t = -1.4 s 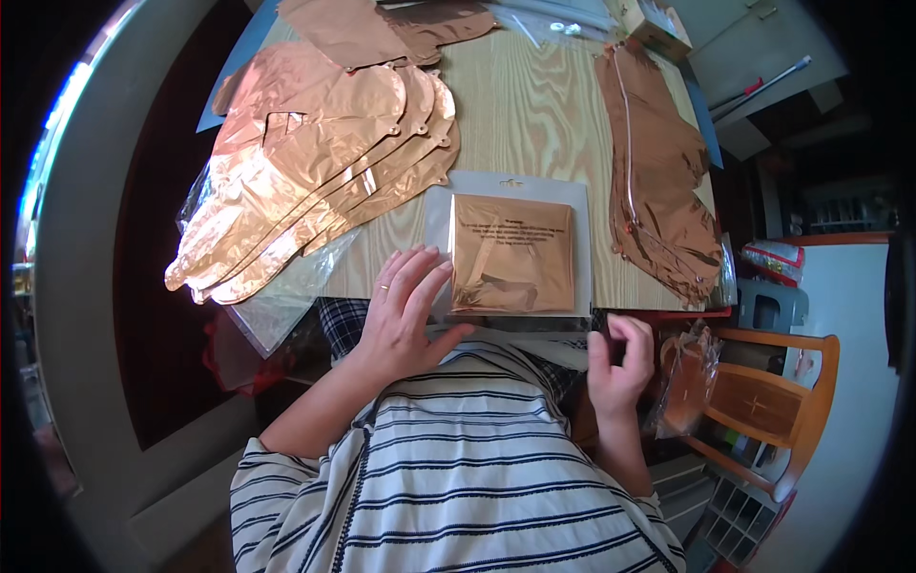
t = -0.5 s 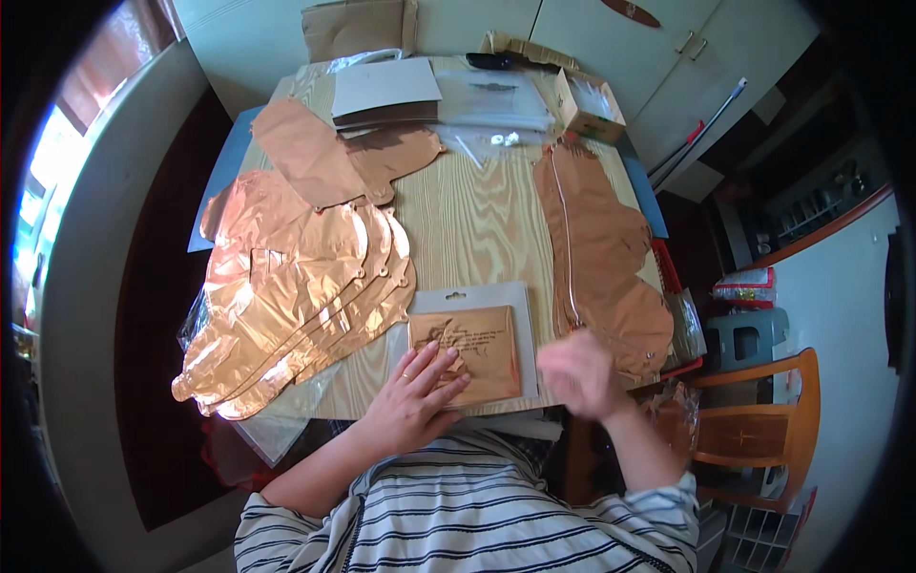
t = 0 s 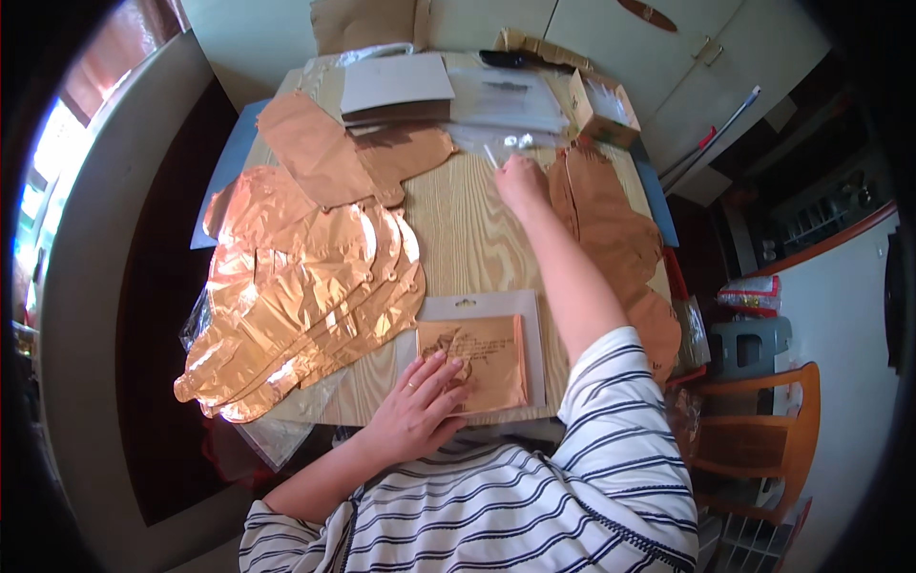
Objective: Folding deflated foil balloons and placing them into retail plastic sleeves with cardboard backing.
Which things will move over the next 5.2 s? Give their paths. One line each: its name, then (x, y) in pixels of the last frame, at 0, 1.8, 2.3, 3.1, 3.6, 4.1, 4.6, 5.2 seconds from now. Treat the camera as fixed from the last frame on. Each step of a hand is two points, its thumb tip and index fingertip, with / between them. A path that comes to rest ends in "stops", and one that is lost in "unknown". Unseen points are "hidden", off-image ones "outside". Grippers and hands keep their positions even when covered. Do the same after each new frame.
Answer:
thin clear straw: (492, 158) (458, 368) (459, 364) (456, 358) (456, 356) (451, 368) stops
thin adhesive backing strip: hidden hidden hidden hidden hidden (508, 447) (389, 431) hidden
left hand: (458, 423)/(465, 387) (463, 414)/(467, 408) (464, 414)/(468, 404) (463, 408)/(467, 398) (464, 410)/(467, 400) (491, 441)/(499, 415) (342, 445)/(341, 437) (284, 442)/(269, 426)
right hand: (498, 173)/(506, 170) (538, 410)/(549, 394) (543, 411)/(552, 396) (547, 429)/(556, 428) (544, 422)/(551, 418) (519, 459)/(530, 454) (532, 430)/(539, 426) (530, 429)/(539, 423)

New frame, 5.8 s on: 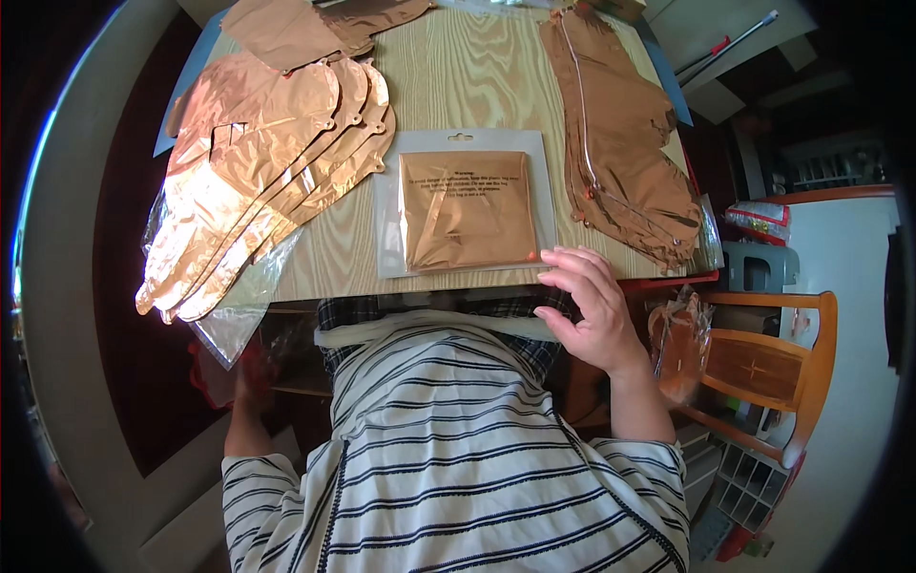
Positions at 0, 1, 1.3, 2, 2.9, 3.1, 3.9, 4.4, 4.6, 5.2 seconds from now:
clear retail sleeve with folded copper balloon: (465, 208) (469, 230) (468, 237) (466, 253) (764, 221) hidden hidden hidden hidden hidden
copper foil letter A balloon: (246, 153) (246, 153) (246, 153) (246, 153) (246, 153) (246, 153) (238, 155) (243, 158) (232, 156) (216, 111)
left hand: (263, 359)/(266, 352) (406, 315)/(402, 291) (395, 292)/(376, 299) (423, 308)/(451, 273) (385, 298)/(391, 270) (378, 293)/(387, 270) (247, 256)/(241, 230) (283, 222)/(277, 215) (279, 216)/(263, 209) (263, 167)/(254, 138)
right hand: (543, 310)/(547, 287) (544, 297)/(545, 282) (532, 282)/(556, 287) (536, 304)/(556, 267) (766, 273)/(774, 267) (707, 273)/(709, 270) (735, 221)/(735, 214) (400, 158)/(393, 145) (297, 186)/(276, 166) (259, 66)/(262, 70)

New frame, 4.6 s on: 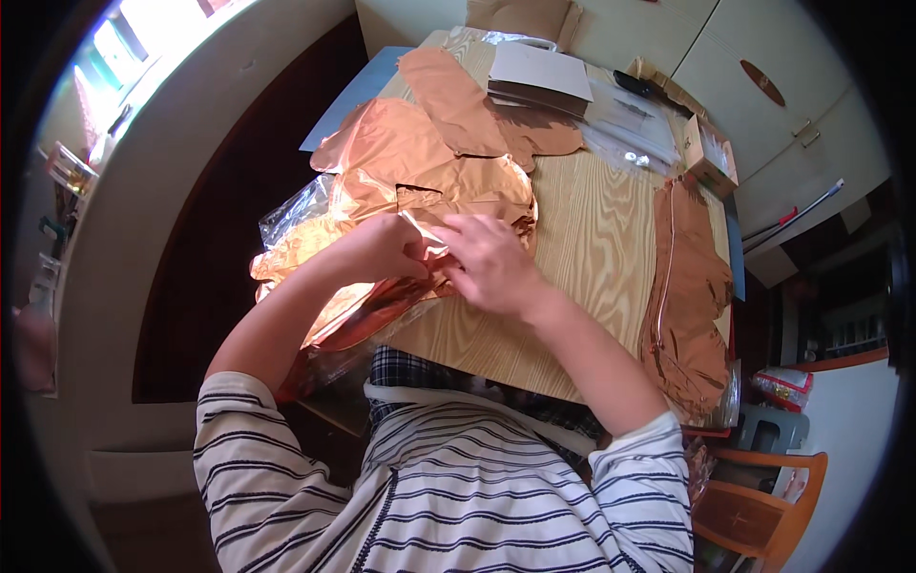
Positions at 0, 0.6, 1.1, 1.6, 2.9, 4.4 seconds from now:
copper foil letter A balloon: (412, 209) (394, 153) (492, 173) (554, 250) (593, 285) (552, 295)
wide lobed copper foil balloon: (688, 297) (688, 297) (688, 297) (688, 297) (674, 293) (698, 273)
left hand: (421, 276)/(407, 261) (416, 225)/(418, 196) (398, 172)/(380, 148) (470, 198)/(477, 170) (561, 261)/(577, 229) (567, 231)/(582, 200)
right hand: (451, 262)/(442, 237) (447, 137)/(446, 141) (552, 253)/(548, 241) (624, 277)/(625, 270) (680, 227)/(687, 238) (675, 181)/(672, 187)

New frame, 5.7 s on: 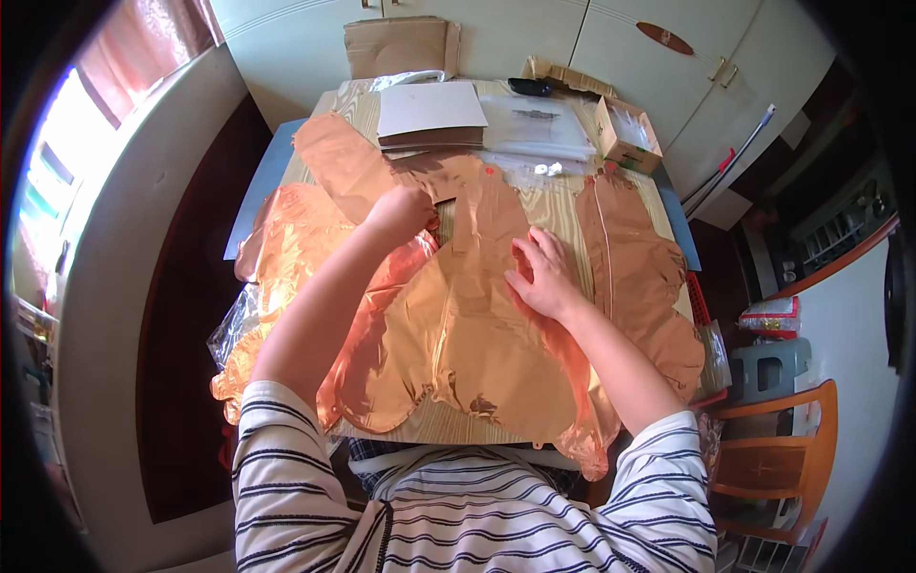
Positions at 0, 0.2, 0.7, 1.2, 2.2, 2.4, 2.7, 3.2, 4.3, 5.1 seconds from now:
wide lobed copper foil balloon: (469, 327) (468, 325) (445, 324) stops
copper foil L-shaped balloon: (381, 179) (381, 174) (387, 171) (391, 173) (397, 181) (400, 170) (250, 114) (320, 93) (522, 346) (519, 365)
left hand: (437, 216)/(425, 218) (431, 204)/(421, 208) (427, 205)/(426, 202) (426, 218)/(422, 211) (392, 169)/(391, 168) (389, 157)/(389, 154) (227, 92)/(231, 106) (294, 89)/(298, 78) (476, 395)/(485, 351) (474, 355)/(481, 328)
right hand: (511, 274)/(520, 243) (508, 270)/(519, 240) (445, 215)/(440, 203) (461, 203)/(454, 200) (440, 205)/(461, 192) (420, 216)/(433, 190) (414, 221)/(425, 196) (397, 131)/(414, 57) (570, 411)/(570, 401) (557, 435)/(554, 418)

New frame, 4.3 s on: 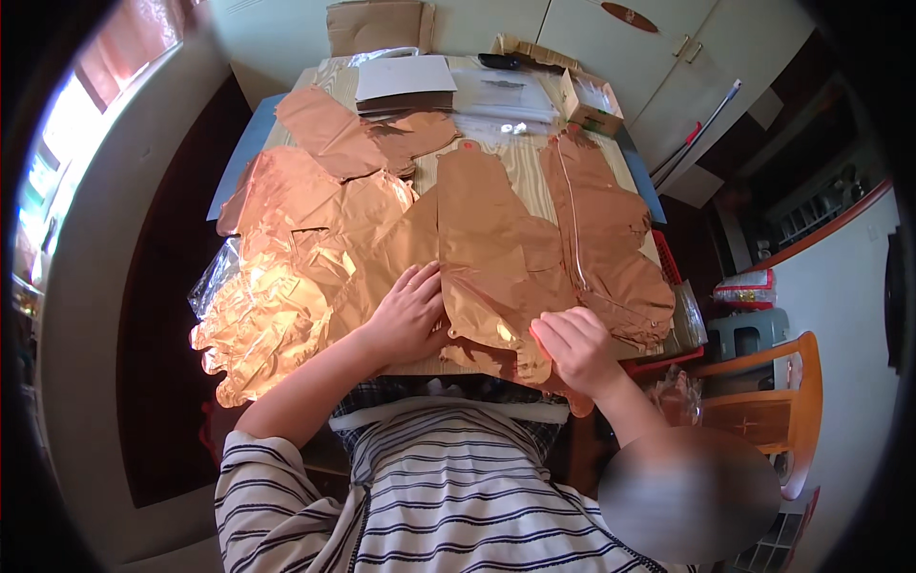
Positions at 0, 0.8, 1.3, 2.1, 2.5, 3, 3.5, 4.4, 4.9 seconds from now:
copper foil L-shaped balloon: (490, 265) (489, 281) (495, 294) (493, 298) (493, 293) (494, 292) (496, 290) (489, 276) (488, 278)
left hand: (450, 330)/(456, 286) (445, 284)/(450, 258) (448, 309)/(463, 279) (462, 318)/(479, 286) (462, 314)/(481, 282) (468, 312)/(486, 279) (489, 308)/(501, 288) (486, 327)/(520, 283) (492, 329)/(524, 285)
right hand: (543, 335)/(542, 322) (532, 364)/(527, 344) (551, 401)/(542, 410) (556, 365)/(546, 367) (557, 368)/(553, 367) (557, 360)/(551, 360) (564, 353)/(555, 355) (506, 375)/(507, 358) (538, 324)/(539, 299)

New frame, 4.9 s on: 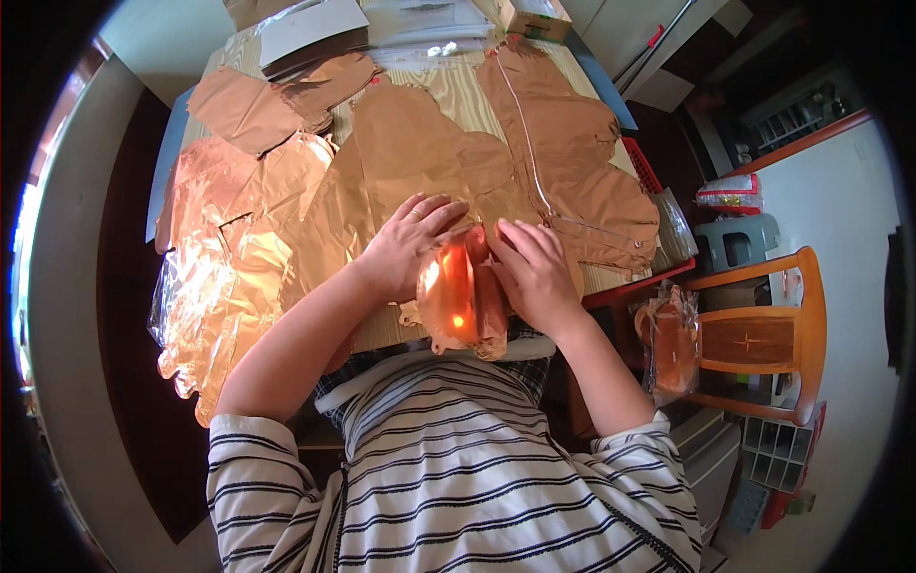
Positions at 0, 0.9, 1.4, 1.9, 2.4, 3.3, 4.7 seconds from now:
wide lobed copper foil balloon: (343, 212) (343, 212) (343, 212) (343, 212) (343, 212) (467, 209) (414, 216)
left hand: (450, 278)/(477, 223) (463, 242)/(481, 212) (468, 265)/(486, 238) (476, 286)/(491, 249) (461, 265)/(472, 221) (438, 260)/(437, 211) (414, 244)/(409, 200)
right hand: (501, 263)/(497, 235) (490, 276)/(487, 240) (497, 325)/(496, 278) (510, 317)/(499, 297) (508, 319)/(499, 298) (485, 146)/(499, 146) (461, 185)/(455, 146)

